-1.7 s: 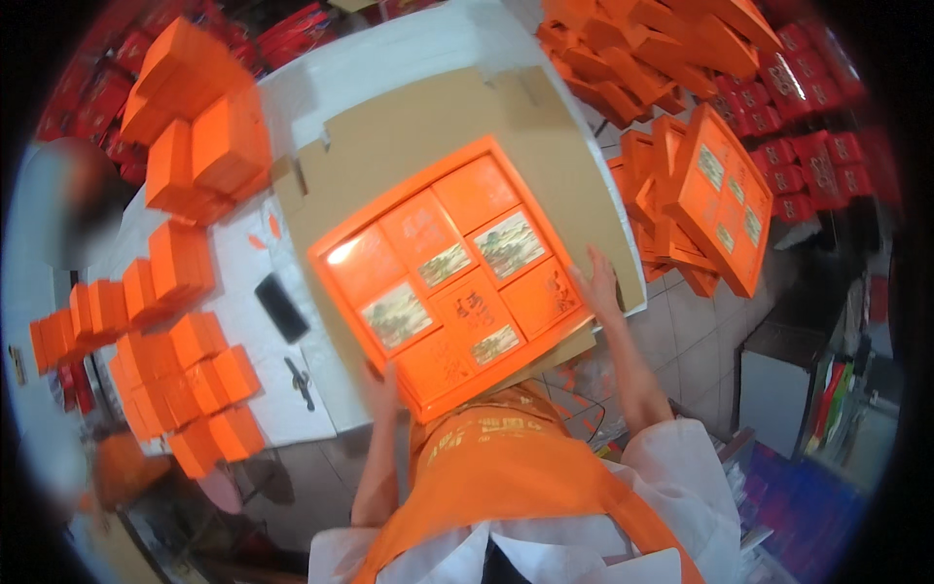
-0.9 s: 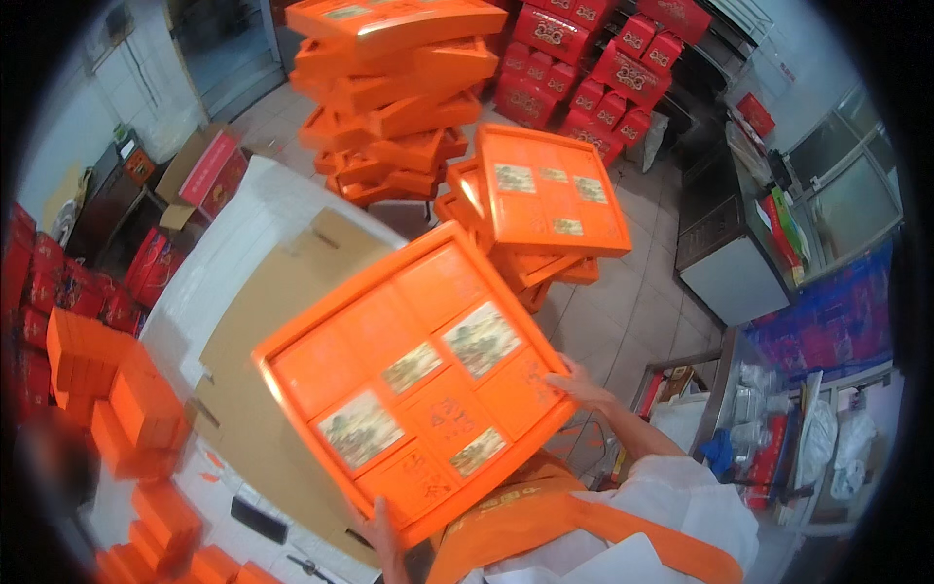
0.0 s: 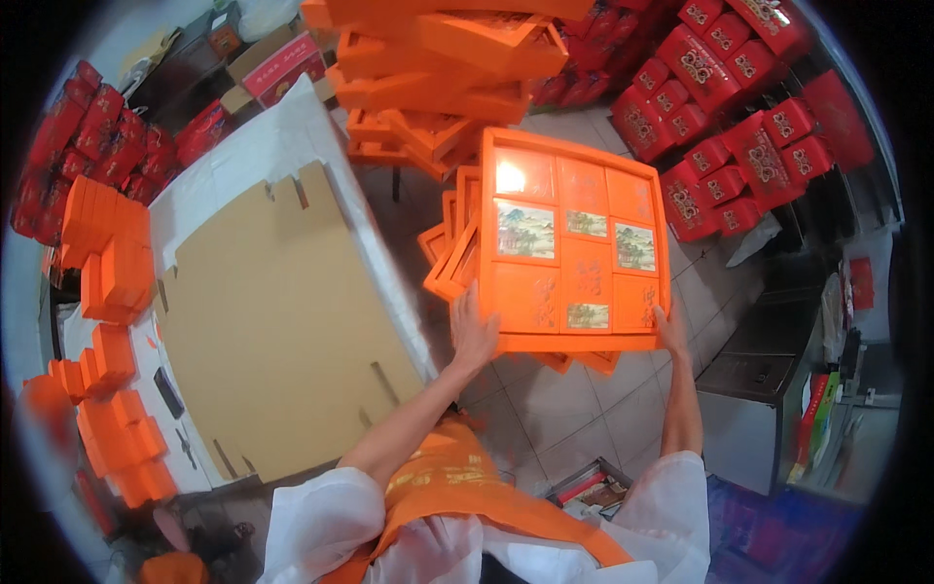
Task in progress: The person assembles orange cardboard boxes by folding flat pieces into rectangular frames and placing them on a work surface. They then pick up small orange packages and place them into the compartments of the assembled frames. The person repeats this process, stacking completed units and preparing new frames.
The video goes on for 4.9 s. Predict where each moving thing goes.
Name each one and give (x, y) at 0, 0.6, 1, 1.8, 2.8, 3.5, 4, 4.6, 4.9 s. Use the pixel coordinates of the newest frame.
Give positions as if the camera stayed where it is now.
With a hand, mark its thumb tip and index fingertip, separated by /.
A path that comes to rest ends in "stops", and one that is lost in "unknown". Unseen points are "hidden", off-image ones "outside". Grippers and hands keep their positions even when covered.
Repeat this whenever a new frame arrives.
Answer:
orange gift tray filled with boxes: (574, 245) (529, 246) stops
foldable orange and brown cardboard tray: (277, 328) (277, 328) (275, 333) (280, 332) (290, 323) (302, 305) (302, 297) (309, 304) (303, 320)
left hand: (498, 315)/(474, 283) (296, 446)/(287, 440) (218, 415)/(208, 414) (196, 414)/(193, 416) (265, 378)/(262, 377) (227, 396)/(224, 399) (233, 359)/(227, 357) (237, 383)/(253, 386) (278, 421)/(267, 411)
right hand: (668, 304)/(675, 295) outside (114, 527)/(108, 526) (408, 298)/(417, 295) (378, 294)/(376, 283) (387, 213)/(382, 197) (358, 232)/(357, 242) (374, 266)/(372, 241) (384, 288)/(377, 257)

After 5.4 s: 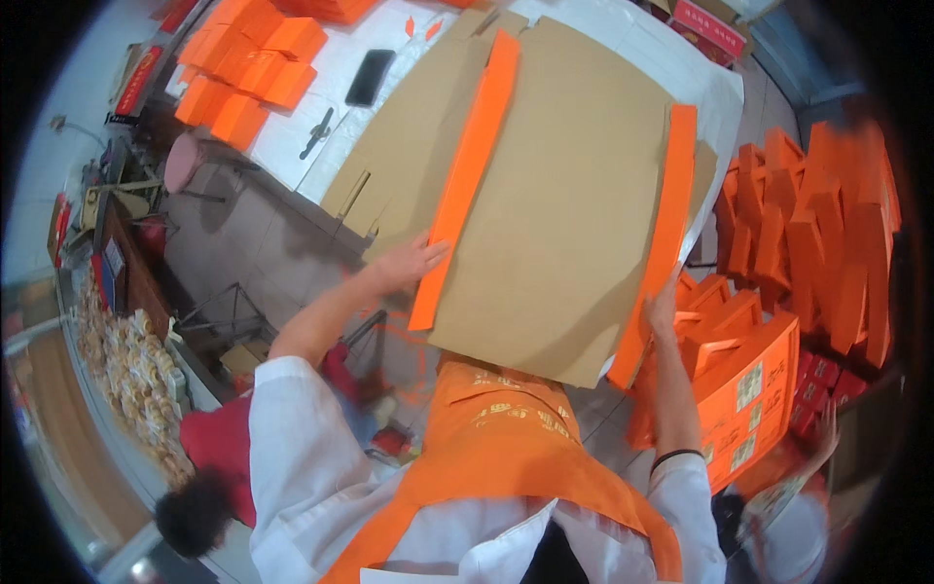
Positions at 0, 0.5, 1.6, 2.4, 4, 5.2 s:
foldable orange and brown cardboard tray: (555, 204) (551, 212) (540, 228) (517, 227) (513, 227) (545, 220)
left hand: (421, 272)/(442, 253) (448, 277)/(446, 259) (434, 289)/(438, 278) (407, 273)/(431, 269) (396, 275)/(412, 272) (448, 287)/(468, 274)
right hand: (652, 290)/(681, 263) (639, 302)/(666, 276) (579, 346)/(581, 337) (540, 351)/(535, 331) (539, 353)/(525, 330) (543, 338)/(559, 310)

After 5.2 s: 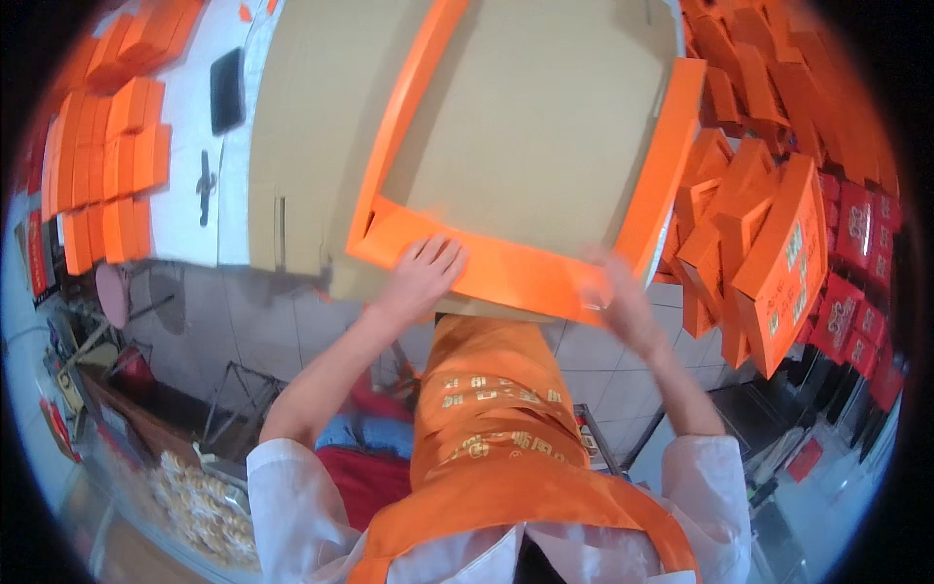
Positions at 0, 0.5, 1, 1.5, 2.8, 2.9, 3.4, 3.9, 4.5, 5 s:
foldable orange and brown cardboard tray: (525, 146) (532, 133) (527, 147) (510, 138) (486, 168) (486, 175) (494, 181) (501, 159) (490, 185) (486, 185)
left hand: (445, 276)/(462, 251) (426, 270)/(449, 219) (425, 277)/(423, 248) (404, 302)/(397, 267) (392, 67)/(381, 75) (384, 74)/(375, 82) (381, 72)/(354, 74) (340, 73)/(344, 76) (415, 114)/(426, 76) (404, 84)/(408, 76)
right hand: (585, 288)/(590, 247) (570, 309)/(575, 266) (566, 309)/(571, 293) (586, 305)/(587, 289) (620, 102)/(623, 119) (617, 110)/(623, 127) (614, 102)/(633, 100) (674, 120)/(643, 114) (594, 141)/(571, 100) (597, 109)/(590, 100)

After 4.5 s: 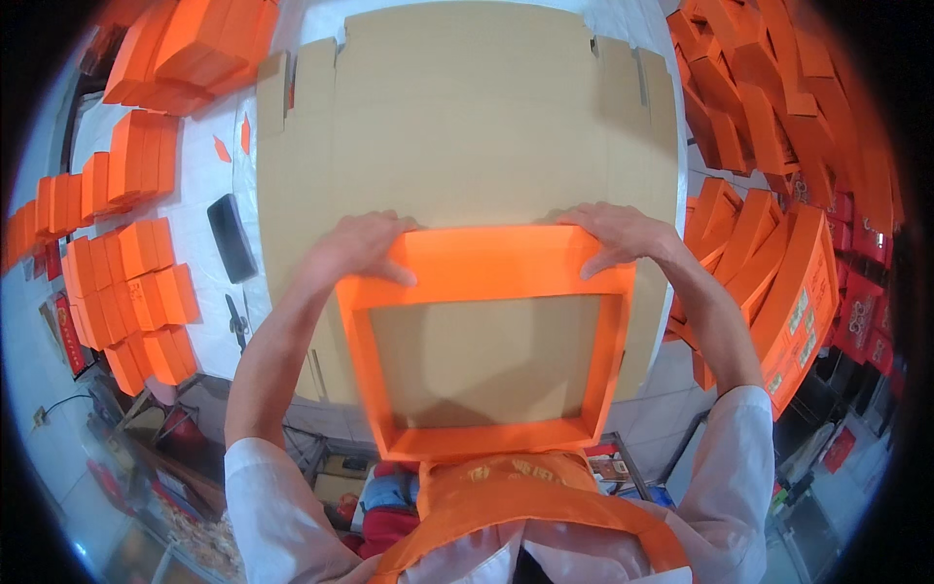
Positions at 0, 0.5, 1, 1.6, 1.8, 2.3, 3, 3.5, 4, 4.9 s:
foldable orange and brown cardboard tray: (486, 350) (484, 341) (486, 344) (476, 284) (472, 264) (473, 254) (457, 258) stops
rectangular orange box with gold label: (204, 32) (204, 32) (204, 32) (204, 32) (204, 32) (204, 32) (204, 32) (204, 32) (208, 20) (188, 388)
rectangular orange box with gold label: hidden hidden hidden hidden hidden hidden (204, 64) (204, 64) (225, 66) (204, 359)
left hand: (411, 285)/(414, 229) (395, 238)/(397, 230) (348, 253)/(347, 221) (376, 390)/(365, 374) (365, 358)/(340, 339) (495, 379)/(500, 372) (404, 384)/(405, 374) (196, 107)/(183, 101) (217, 92)/(203, 73) (205, 379)/(144, 336)
right hand: (585, 274)/(562, 222) (588, 228)/(581, 222) (611, 241)/(612, 205) (590, 362)/(614, 336) (584, 341)/(614, 303) (611, 155)/(606, 116) (591, 178)/(596, 125) (246, 34)/(289, 24) (238, 19)/(257, 20) (318, 354)/(321, 310)

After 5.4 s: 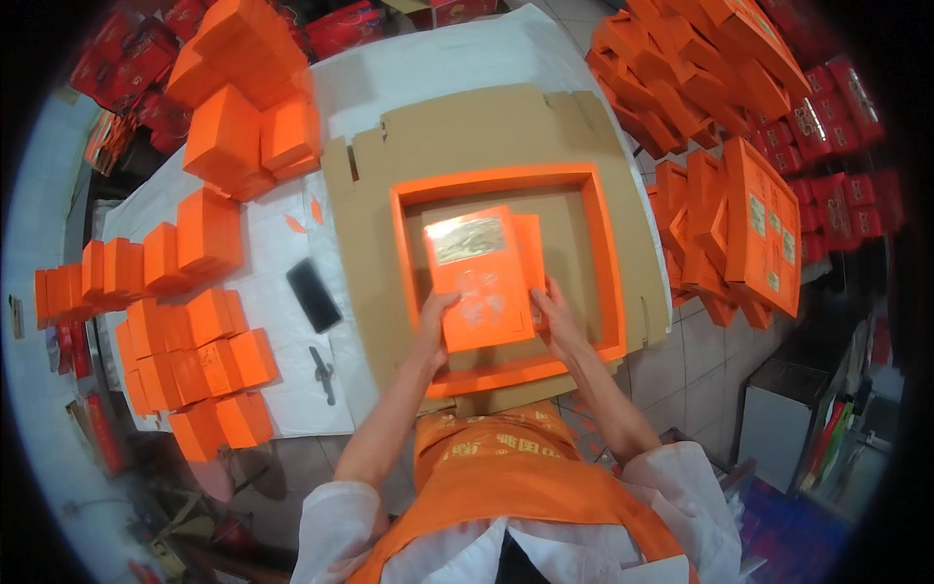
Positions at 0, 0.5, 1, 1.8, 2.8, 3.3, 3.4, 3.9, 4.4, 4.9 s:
rectangular orange box with gold label: (525, 255) (541, 310) (522, 273) (507, 220) stops
rectangular orange box with gold label: (477, 277) (381, 350) (417, 371) (487, 346) (497, 314) (519, 326) (517, 316) (519, 308) (533, 310) hidden
left hand: (455, 295)/(459, 281) (363, 369)/(369, 342) (397, 390)/(406, 369) (468, 360)/(461, 340) (474, 289)/(476, 268) (483, 296)/(459, 282) (491, 292)/(465, 279) (501, 295)/(477, 274) (508, 280)/(495, 260) (174, 326)/(164, 312)
right hand: (534, 291)/(535, 272) (547, 293)/(528, 272) (537, 246)/(524, 238) (558, 274)/(551, 270) (555, 322)/(554, 289) (539, 321)/(534, 315) (537, 310)/(529, 307) (539, 305)/(547, 290) (547, 264)/(554, 245) (426, 221)/(440, 195)

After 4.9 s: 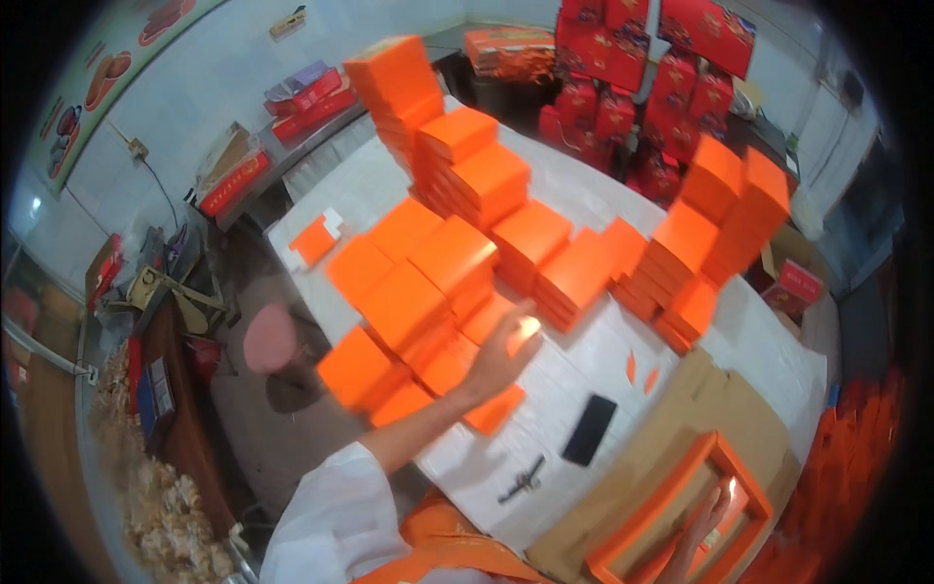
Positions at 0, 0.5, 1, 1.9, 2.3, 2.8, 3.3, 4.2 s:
square orange box with landscape picture: (387, 70) (387, 70) (448, 77) (671, 449) stops
square orange box with landscape picture: (398, 99) (398, 99) (397, 96) (590, 449) (657, 527) (707, 548) (718, 554) (712, 559)
left hand: (540, 342)/(530, 306) (342, 65)/(347, 75) (359, 98)/(371, 88) (585, 484)/(581, 452) (634, 519)/(660, 530) (571, 555)/(586, 535) (573, 573)/(582, 554) (618, 528)/(641, 496)
right hand: (716, 490)/(728, 479) (456, 88)/(472, 85) (458, 79)/(442, 85) (602, 510)/(611, 489) (663, 556)/(666, 543) (707, 563)/(701, 554) (712, 570)/(714, 567) (693, 583)/(683, 583)

